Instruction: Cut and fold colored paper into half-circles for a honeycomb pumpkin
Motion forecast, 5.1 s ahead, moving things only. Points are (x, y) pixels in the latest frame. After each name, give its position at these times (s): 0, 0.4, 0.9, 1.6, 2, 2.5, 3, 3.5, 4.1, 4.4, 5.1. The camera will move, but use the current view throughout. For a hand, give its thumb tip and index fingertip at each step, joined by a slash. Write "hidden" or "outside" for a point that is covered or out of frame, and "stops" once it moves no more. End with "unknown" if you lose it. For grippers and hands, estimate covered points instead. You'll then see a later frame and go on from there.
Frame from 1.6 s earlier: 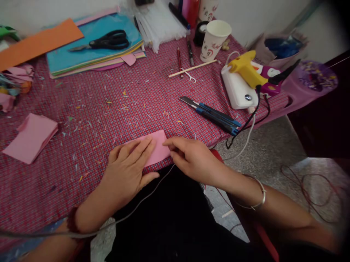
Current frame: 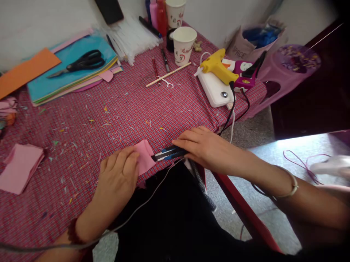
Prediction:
blue and black utility knife: (175, 153) (174, 156) (172, 161) (172, 166) (168, 169) (162, 175) (158, 178) (150, 180) (182, 123) (187, 127) (181, 131)
folded pink paper: (141, 158) (143, 159) (141, 160) (136, 166) (136, 167) (136, 167) (136, 167) (135, 168) (130, 168) (131, 166) (127, 168)
left hand: (135, 165)/(141, 155) (152, 177)/(150, 146) (159, 188)/(150, 146) (142, 154)/(154, 142) (142, 155)/(154, 142) (143, 156)/(154, 143) (143, 156)/(154, 144) (143, 156)/(154, 143) (128, 157)/(131, 133) (125, 173)/(121, 152) (125, 174)/(120, 156)
right hand: (184, 155)/(173, 146) (182, 159)/(172, 152) (181, 168)/(171, 158) (181, 172)/(169, 162) (177, 177)/(166, 165) (171, 181)/(161, 169) (165, 185)/(155, 172) (158, 188)/(148, 175) (186, 133)/(179, 122) (160, 145)/(151, 136) (142, 155)/(137, 147)

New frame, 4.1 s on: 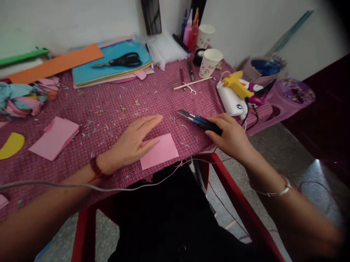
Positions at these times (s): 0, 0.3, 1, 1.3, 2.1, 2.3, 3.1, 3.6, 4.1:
blue and black utility knife: (202, 123) (211, 125) (205, 128) (205, 128) (205, 128) (202, 124) (199, 146) (199, 147) (195, 152)
left hand: (159, 141)/(164, 122) (150, 156)/(149, 137) (148, 158)/(146, 142) (150, 158)/(145, 141) (141, 160)/(152, 147) (158, 177)/(159, 158) (160, 165)/(155, 161) (160, 164)/(156, 161) (160, 166)/(163, 154)
right hand: (207, 131)/(202, 121) (186, 136)/(180, 127) (167, 144)/(161, 137) (169, 141)/(165, 139) (193, 134)/(186, 123) (204, 136)/(201, 122) (220, 148)/(208, 140) (222, 148)/(208, 142) (212, 151)/(199, 148)

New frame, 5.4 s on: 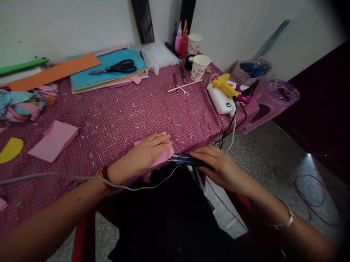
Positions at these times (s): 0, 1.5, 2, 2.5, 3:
blue and black utility knife: (189, 160) (160, 185) (186, 141) (200, 144) (200, 144)
folded pink paper: (161, 154) (158, 154) (152, 152) (154, 152) (124, 132)
left hand: (159, 149)/(172, 144) (162, 144)/(166, 127) (149, 131)/(152, 118) (150, 153)/(150, 131) (113, 141)/(113, 144)
right hand: (201, 166)/(188, 156) (181, 181)/(169, 169) (198, 143)/(191, 131) (169, 137)/(162, 121) (137, 133)/(137, 132)

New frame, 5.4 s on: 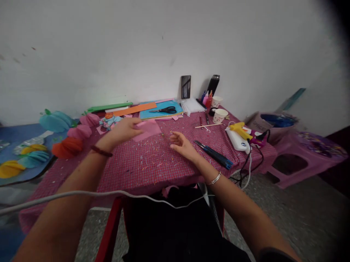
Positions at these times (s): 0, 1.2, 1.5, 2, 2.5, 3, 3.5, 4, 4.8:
folded pink paper: (148, 129) (163, 141) (158, 140) (163, 146) (161, 148) (154, 148) (158, 148) (159, 148) (166, 142)
left hand: (142, 131)/(140, 131) (161, 141)/(159, 135) (160, 138)/(159, 134) (162, 142)/(163, 135) (161, 145)/(160, 138) (154, 146)/(152, 138) (159, 148)/(155, 140) (159, 147)/(158, 140) (163, 144)/(161, 139)
right hand: (170, 146)/(171, 134) (170, 140)/(172, 139) (169, 141)/(171, 141) (171, 135)/(171, 140) (180, 117)/(180, 121) (179, 132)/(180, 128) (174, 141)/(173, 137) (175, 140)/(171, 145) (172, 143)/(173, 143)

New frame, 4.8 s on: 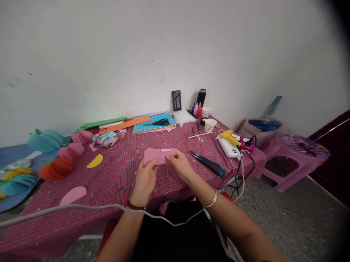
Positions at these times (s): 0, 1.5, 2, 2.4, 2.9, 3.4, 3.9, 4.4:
folded pink paper: (159, 156) (174, 137) (102, 157) (106, 154) (111, 150) (143, 136) (140, 142) (143, 143)
pink paper half-circle: (73, 195) (73, 195) (93, 181) (108, 170) (126, 156) (153, 142) (152, 147) (155, 149)
left hand: (157, 158)/(155, 152) (181, 147)/(178, 132) (114, 159)/(112, 153) unknown
right hand: (166, 156)/(167, 156) (174, 146)/(174, 145) (172, 151)/(171, 149) (169, 156)/(167, 156) (156, 152)/(155, 152) (155, 138)/(156, 138) (154, 140)/(154, 144) (154, 140)/(157, 145)

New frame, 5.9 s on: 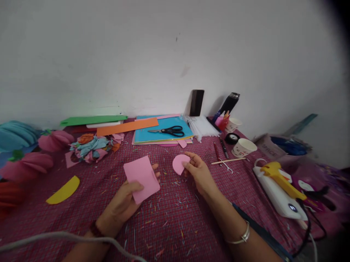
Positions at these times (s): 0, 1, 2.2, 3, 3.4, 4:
folded pink paper: (142, 178) (139, 181) (145, 176) (153, 190) (138, 175) (136, 178)
pink paper half-circle: (180, 164) (183, 163) (171, 172) (165, 182) (165, 180) (187, 164)
left hand: (146, 186)/(152, 168) (142, 178)/(153, 168) (160, 182)/(156, 171) (161, 193)/(161, 175) (153, 178)/(152, 177) (144, 176)/(149, 170)
right hand: (182, 161)/(184, 154) (185, 161)/(186, 155) (177, 169)/(177, 165) (168, 184)/(164, 185) (171, 179)/(167, 180) (190, 164)/(188, 157)

